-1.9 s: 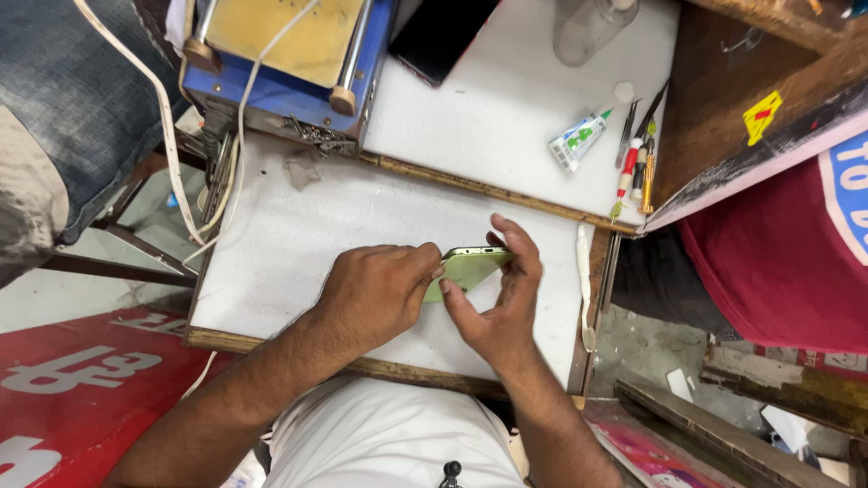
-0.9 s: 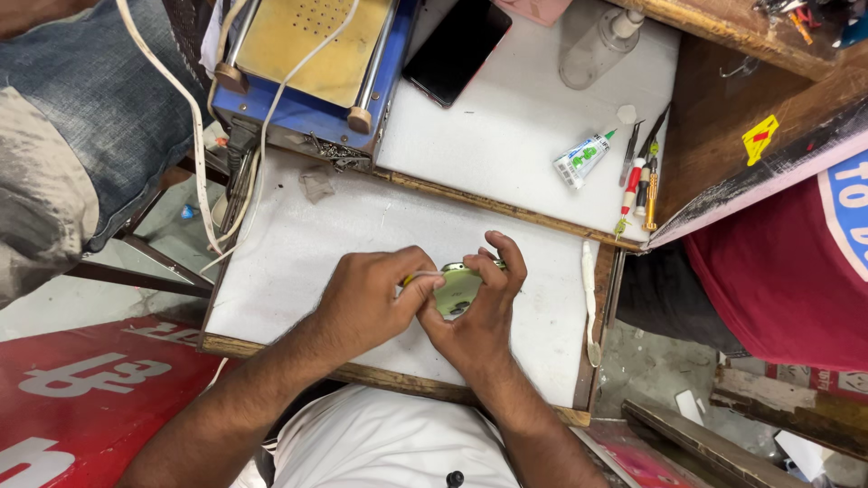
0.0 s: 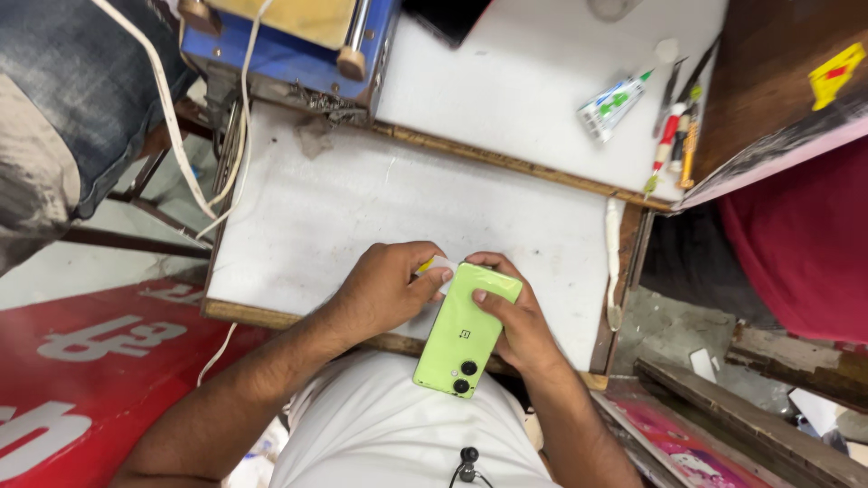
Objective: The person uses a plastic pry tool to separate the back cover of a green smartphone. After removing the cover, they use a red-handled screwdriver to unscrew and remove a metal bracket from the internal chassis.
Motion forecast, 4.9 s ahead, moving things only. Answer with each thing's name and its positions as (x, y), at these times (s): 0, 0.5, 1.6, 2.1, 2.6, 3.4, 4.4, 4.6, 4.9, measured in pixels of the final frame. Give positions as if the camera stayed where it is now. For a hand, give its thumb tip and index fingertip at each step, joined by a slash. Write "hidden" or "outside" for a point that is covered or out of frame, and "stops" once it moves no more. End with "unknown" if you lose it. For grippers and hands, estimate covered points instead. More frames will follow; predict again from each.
green smartphone: (467, 329) (460, 340) (457, 343) (452, 347) (454, 337) (461, 345) (448, 355) (471, 335) (508, 259)
thin plastic pry tool: (435, 266) (433, 279) (443, 277) (450, 282) (452, 269) (461, 274) (491, 283) (479, 266) (464, 236)
left hand: (447, 272)/(443, 278) (440, 279)/(441, 283) (445, 282)/(439, 277) (451, 289)/(447, 280) (452, 265)/(449, 268) (457, 281)/(455, 276) (497, 288)/(494, 286) (485, 269)/(483, 262) (487, 245)/(484, 232)
right hand: (474, 292)/(469, 259) (466, 308)/(459, 276) (458, 310)/(447, 281) (451, 312)/(433, 283) (455, 302)/(435, 271) (464, 309)/(444, 286) (439, 326)/(429, 317) (465, 317)/(452, 285) (486, 274)/(487, 230)

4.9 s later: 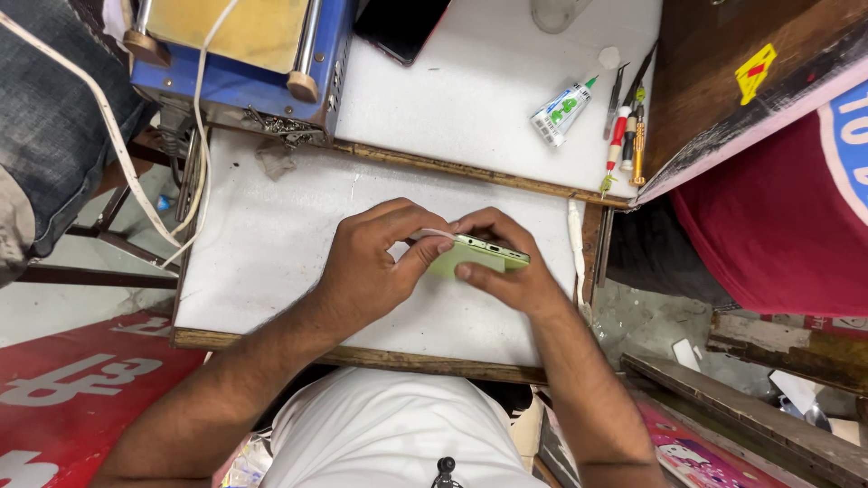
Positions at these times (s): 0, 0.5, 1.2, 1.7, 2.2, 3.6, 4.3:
green smartphone: (475, 256) (483, 242) (504, 266) (493, 268) (485, 271) (486, 273) (479, 260)
thin plastic pry tool: (426, 236) (460, 235) (475, 274) (460, 275) hidden hidden hidden
left hand: (450, 244)/(446, 230) (463, 239)/(461, 230) (471, 279)/(463, 267) (451, 282)/(440, 275) (435, 279)/(437, 276) (444, 300)/(428, 293) (466, 283)/(450, 282)
right hand: (454, 272)/(453, 229) (486, 262)/(501, 230) (508, 272)/(523, 265) (502, 279)/(517, 261) (492, 286)/(502, 266) (488, 289)/(524, 259) (425, 288)/(504, 280)

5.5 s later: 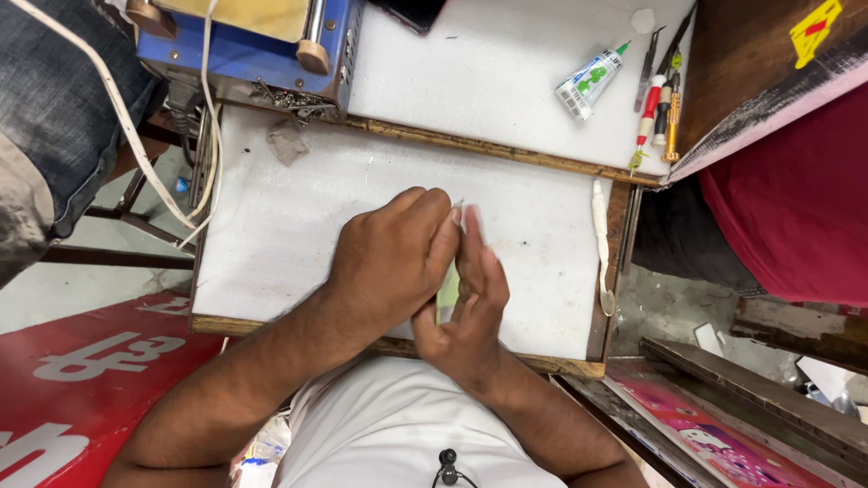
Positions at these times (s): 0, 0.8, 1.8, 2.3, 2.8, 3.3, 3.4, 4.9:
green smartphone: (450, 282) (479, 294) (518, 260) (501, 259) (518, 256) (515, 252) (516, 249) (531, 256)
thin plastic pry tool: hidden (443, 306) (507, 262) (510, 263) (514, 265) (517, 266) (524, 265) (477, 271)
left hand: (453, 217)/(441, 222) (429, 303)/(441, 291) (492, 265)/(479, 264) (460, 299)/(452, 297) (476, 285)/(476, 269) (492, 279)/(488, 268) (495, 279)/(480, 281) (449, 284)/(447, 280)
right hand: (428, 286)/(482, 253) (492, 318)/(504, 309) (541, 257)/(547, 250) (523, 263)/(531, 258) (556, 245)/(554, 245) (554, 244)/(551, 242) (553, 242)/(549, 240) (584, 257)/(574, 239)

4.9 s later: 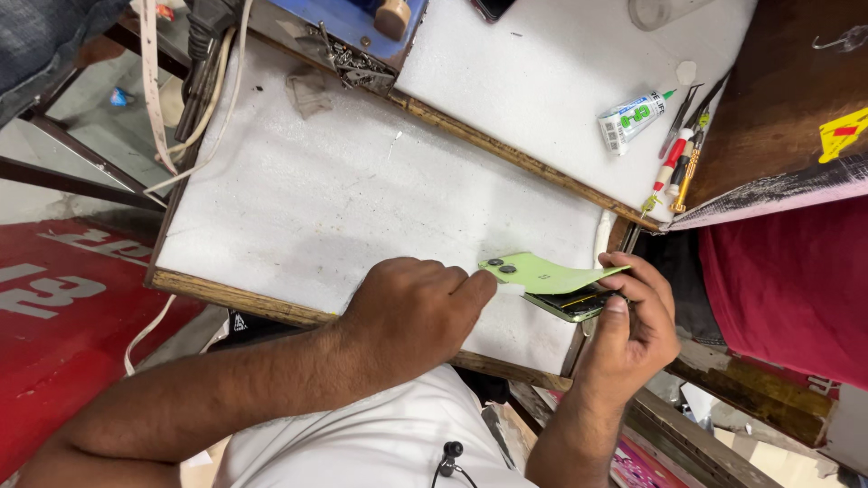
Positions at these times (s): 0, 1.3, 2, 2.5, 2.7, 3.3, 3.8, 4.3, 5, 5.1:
green smartphone: (556, 282) (541, 296) (557, 292) (559, 297) (554, 295) (549, 300) (538, 302) (522, 285) stops
thin plastic pry tool: (509, 289) (509, 270) (508, 272) (538, 293) (530, 293) (509, 293) (493, 293) (453, 252) hidden hidden
left hand: (474, 295)/(473, 289) (492, 271)/(493, 257) (508, 274)/(514, 260) (507, 289)/(518, 277) (487, 290)/(491, 286) (500, 291)/(506, 285) (446, 294)/(453, 284) (435, 259)/(431, 246) (512, 274)/(516, 265) (513, 277)/(519, 269)
right hand: (612, 298)/(606, 278) (596, 349)/(571, 348) (606, 327)/(582, 305) (558, 319)/(570, 311) (550, 323)/(560, 309) (532, 327)/(553, 306) (532, 327)/(543, 313) (545, 314)/(553, 301) (543, 306)/(546, 289) (544, 305)/(546, 289)

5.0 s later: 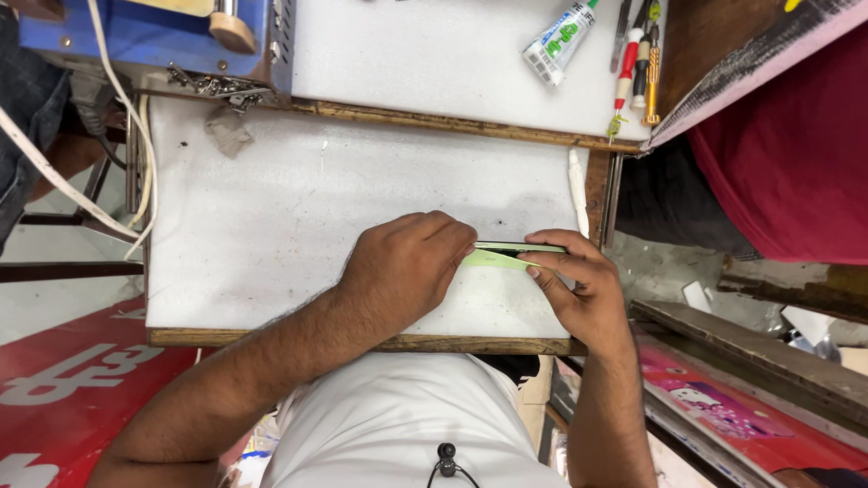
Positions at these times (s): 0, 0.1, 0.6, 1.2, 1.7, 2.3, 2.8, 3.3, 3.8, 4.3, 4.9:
green smartphone: (502, 252) (504, 253) (514, 253) (489, 257) (498, 258) (488, 258) (480, 255) (452, 260) (463, 262) stops
thin plastic pry tool: hidden hidden hidden (420, 245) hidden hidden hidden (430, 274) hidden hidden hidden
left hand: (465, 252)/(465, 241) (470, 254)/(472, 244) (469, 265)/(472, 252) (395, 253)/(403, 241) (443, 277)/(452, 261) (412, 292)/(417, 277) (401, 291)/(402, 277) (418, 278)/(420, 264) (424, 277)/(437, 261) (415, 294)/(417, 285) (427, 282)/(416, 274)
right hand: (528, 271)/(522, 253) (528, 270)/(523, 254) (528, 268)/(522, 256) (535, 270)/(520, 261) (528, 269)/(517, 260) (530, 268)/(513, 261) (521, 265)/(511, 255) (477, 270)/(475, 263) (474, 277)/(476, 274) (480, 273)/(478, 272) (474, 277)/(474, 265)

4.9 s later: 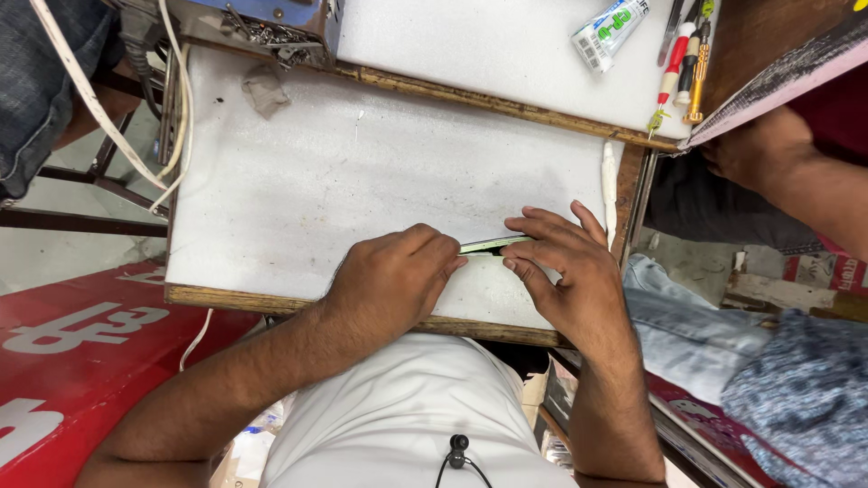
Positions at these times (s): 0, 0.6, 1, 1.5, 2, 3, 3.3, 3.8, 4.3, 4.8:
green smartphone: (491, 245) (485, 247) (487, 252) (487, 255) (487, 260) (494, 246) (520, 220) (486, 222) (500, 241) (485, 253)
thin plastic pry tool: hidden (451, 262) (459, 266) (468, 272) (434, 239) (369, 175) (351, 156) (342, 156) stops
left hand: (459, 266)/(448, 257) (432, 269)/(429, 257) (382, 285)/(386, 277) (432, 287)/(427, 284) (406, 291)/(406, 284) (359, 201)/(348, 176) (362, 179)/(330, 154) (466, 274)/(453, 181) (467, 292)/(480, 206) (470, 273)/(482, 219)
right hand: (504, 266)/(505, 254) (497, 275)/(499, 254) (502, 272)/(502, 261) (506, 277)/(503, 260) (507, 283)/(501, 268) (521, 269)/(513, 249) (543, 237)/(534, 217) (498, 257)/(489, 232) (498, 257)/(539, 255) (500, 263)/(534, 192)

